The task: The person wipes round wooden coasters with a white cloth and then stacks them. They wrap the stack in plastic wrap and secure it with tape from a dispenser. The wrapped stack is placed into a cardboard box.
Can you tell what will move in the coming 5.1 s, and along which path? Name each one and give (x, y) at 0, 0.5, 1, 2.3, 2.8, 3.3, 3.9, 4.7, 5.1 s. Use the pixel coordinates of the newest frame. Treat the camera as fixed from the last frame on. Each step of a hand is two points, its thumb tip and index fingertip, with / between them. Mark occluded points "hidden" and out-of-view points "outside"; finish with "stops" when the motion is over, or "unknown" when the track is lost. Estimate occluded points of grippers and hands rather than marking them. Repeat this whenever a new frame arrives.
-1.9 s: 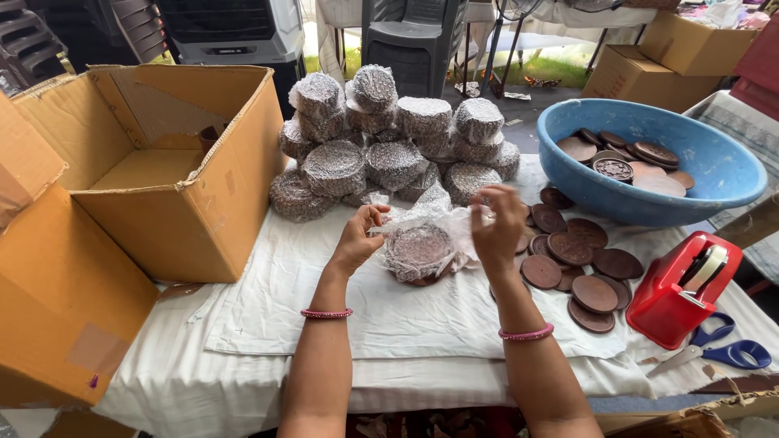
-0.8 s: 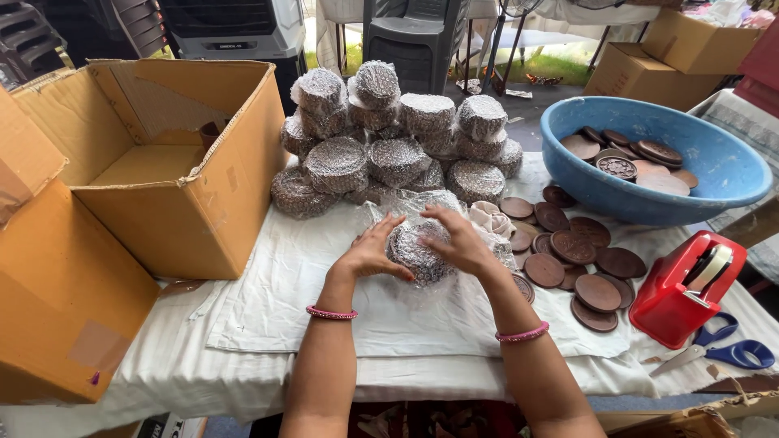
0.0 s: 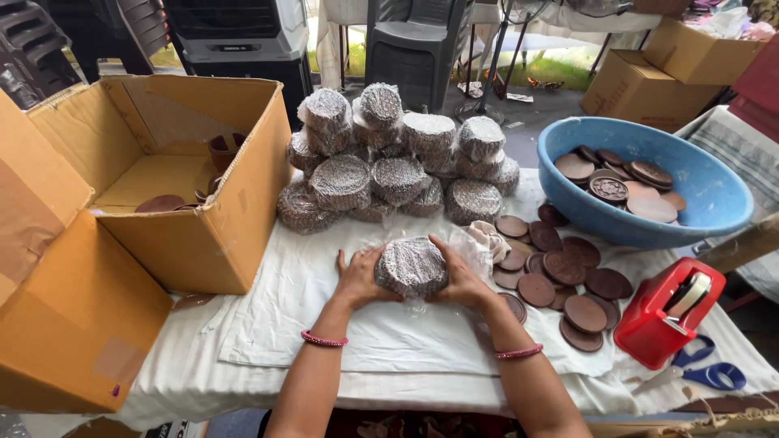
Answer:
stack of round wooden coasters: (411, 268) (412, 249) (406, 255) (409, 268) (413, 274) stops
clear bubble wrap sheet: (420, 262) (414, 252) (412, 259) (418, 283) (426, 286) (430, 283) (425, 273) (418, 266) (417, 277)
left hand: (402, 305)/(383, 243) (408, 267)/(382, 236) (397, 258)/(372, 236) (400, 276)/(406, 265) (404, 264)/(401, 239) (404, 263)/(400, 233) (414, 263)/(405, 230) (414, 261)/(405, 259) (403, 261)/(403, 256)
right hand: (428, 303)/(430, 233) (434, 269)/(440, 226) (418, 253)/(423, 240) (407, 239)/(410, 231) (408, 242)/(411, 240) (411, 249)/(408, 232) (425, 231)/(423, 222) (439, 253)/(442, 244) (415, 245)/(410, 240)

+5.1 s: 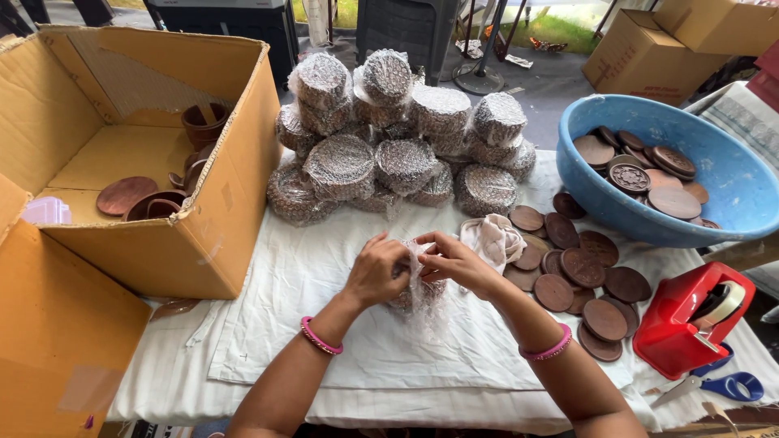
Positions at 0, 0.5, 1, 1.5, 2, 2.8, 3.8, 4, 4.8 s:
stack of round wooden coasters: (414, 281) (410, 277) (410, 277) (401, 276) (420, 273) (426, 277) (434, 279) (427, 281) (421, 282)
clear bubble wrap sheet: (422, 286) (418, 274) (417, 282) (419, 279) (412, 276) (408, 270) (443, 276) (442, 274) (424, 277)
left hand: (407, 267)/(407, 262) (383, 277)/(366, 265) (394, 254)/(363, 227) (378, 244)/(373, 229) (374, 243)/(373, 230) (361, 239)/(360, 236) (441, 271)/(438, 243) (437, 275)/(430, 234) (422, 257)/(414, 242)
right hand: (424, 254)/(416, 245) (454, 233)/(451, 215) (457, 237)/(454, 218) (410, 323)/(391, 254) (436, 325)/(423, 259) (443, 322)/(414, 269) (476, 222)/(496, 201) (459, 230)/(468, 232) (434, 265)/(434, 259)

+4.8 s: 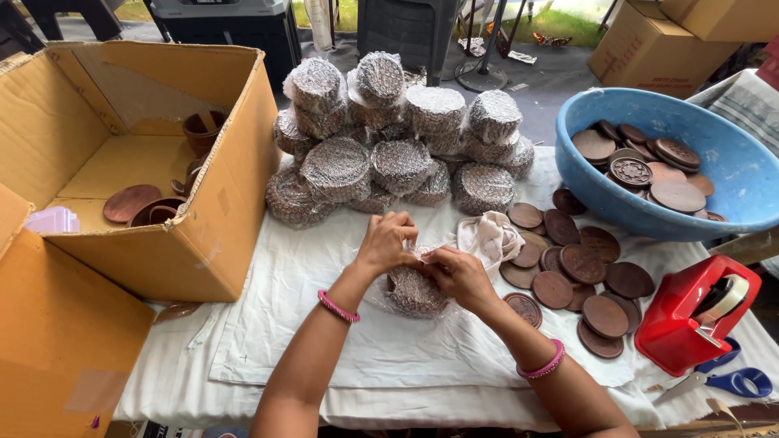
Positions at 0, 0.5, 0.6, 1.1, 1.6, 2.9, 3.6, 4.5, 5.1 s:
strip of clear tape: hidden hidden hidden hidden hidden (673, 360) (627, 326) (405, 260) hidden
left hand: (417, 260)/(409, 245) (424, 316)/(409, 285) (430, 327)/(416, 281) (429, 320)/(419, 281) (426, 317)/(420, 272) (430, 316)/(420, 274) stops
right hand: (428, 268)/(427, 262) (427, 269)/(426, 263) (427, 265)/(428, 259) (438, 289)/(432, 282) (699, 304)/(724, 292) (667, 352)/(658, 359) (616, 330)/(628, 338) (405, 263)/(413, 269) (424, 264)/(446, 269)

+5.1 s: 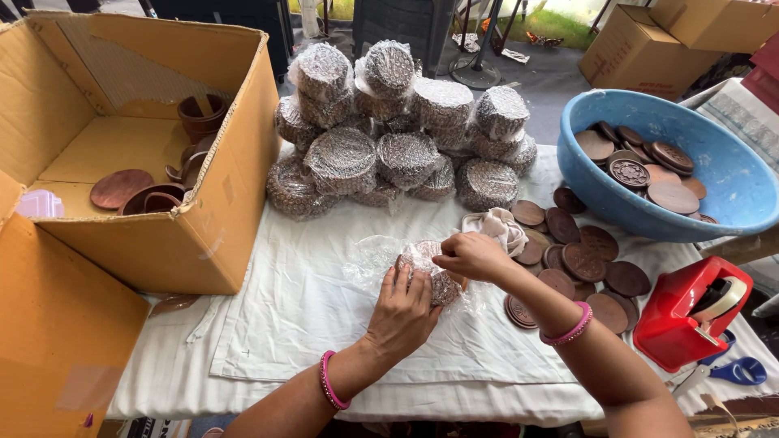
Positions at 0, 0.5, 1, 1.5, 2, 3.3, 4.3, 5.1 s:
clear bubble wrap sheet: (416, 268) (418, 268) (421, 269) (424, 268) (425, 269) (427, 272) stops
left hand: (439, 309)/(424, 272) (440, 308)/(425, 273) (439, 309)/(427, 273) (440, 309)/(428, 272) (441, 310)/(427, 273) (434, 311)/(424, 282) (434, 309)/(426, 288) (433, 310)/(432, 268)
right hand: (431, 260)/(452, 266) (429, 267)/(452, 270) (451, 268)/(467, 281) (472, 268)/(476, 287) (461, 263)/(467, 270) (425, 268)/(447, 269) (422, 270)/(442, 266) (453, 278)/(484, 286)

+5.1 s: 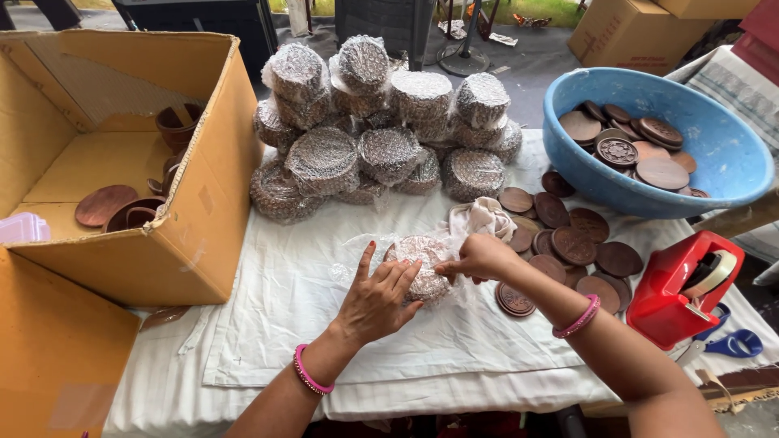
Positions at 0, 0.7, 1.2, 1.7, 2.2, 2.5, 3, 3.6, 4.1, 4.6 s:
stack of round wooden coasters: (420, 268) (424, 270) (417, 283) (417, 283) (420, 281) (418, 283) (418, 287) (423, 292) stops
clear bubble wrap sheet: (417, 264) (421, 266) (416, 275) (418, 279) (417, 273) (416, 273) (418, 283) (427, 291) (425, 297) (430, 302)
left hand: (420, 305)/(416, 263) (426, 319)/(416, 266) (364, 270)/(368, 236) (387, 255)/(379, 239) (407, 258)/(387, 227) (399, 259)/(395, 237) (402, 261)/(379, 224) (412, 277)/(407, 271) (410, 273)/(408, 249) (412, 284)/(412, 272)
right hand: (440, 271)/(472, 276) (438, 257)/(443, 221) (442, 252)/(451, 256) (413, 247)/(409, 227) (408, 233)/(401, 225) (400, 221)/(396, 229) (410, 245)/(401, 236) (413, 260)/(410, 253) (417, 280)/(413, 274) (429, 297)/(419, 286)

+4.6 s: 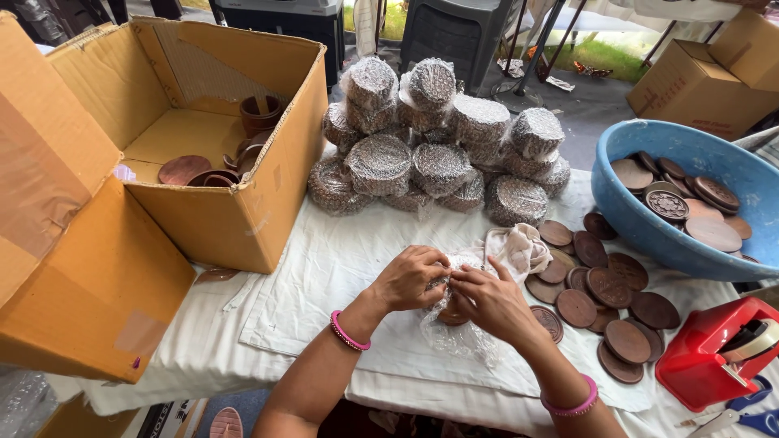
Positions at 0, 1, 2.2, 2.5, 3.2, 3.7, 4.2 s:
clear bubble wrap sheet: (458, 304) (464, 298) (464, 295) stops
strip of clear tape: hidden hidden (719, 377) (715, 376) (714, 372) (717, 376) (650, 350)
left hand: (443, 284)/(445, 274) (459, 301)/(454, 281) (457, 323)/(451, 279) stops
right hand: (457, 299)/(450, 287) (744, 352)/(739, 369) (713, 382)/(700, 386) (711, 380)/(700, 384) (703, 374)/(692, 387) (707, 382)/(698, 394) (651, 352)/(654, 362)

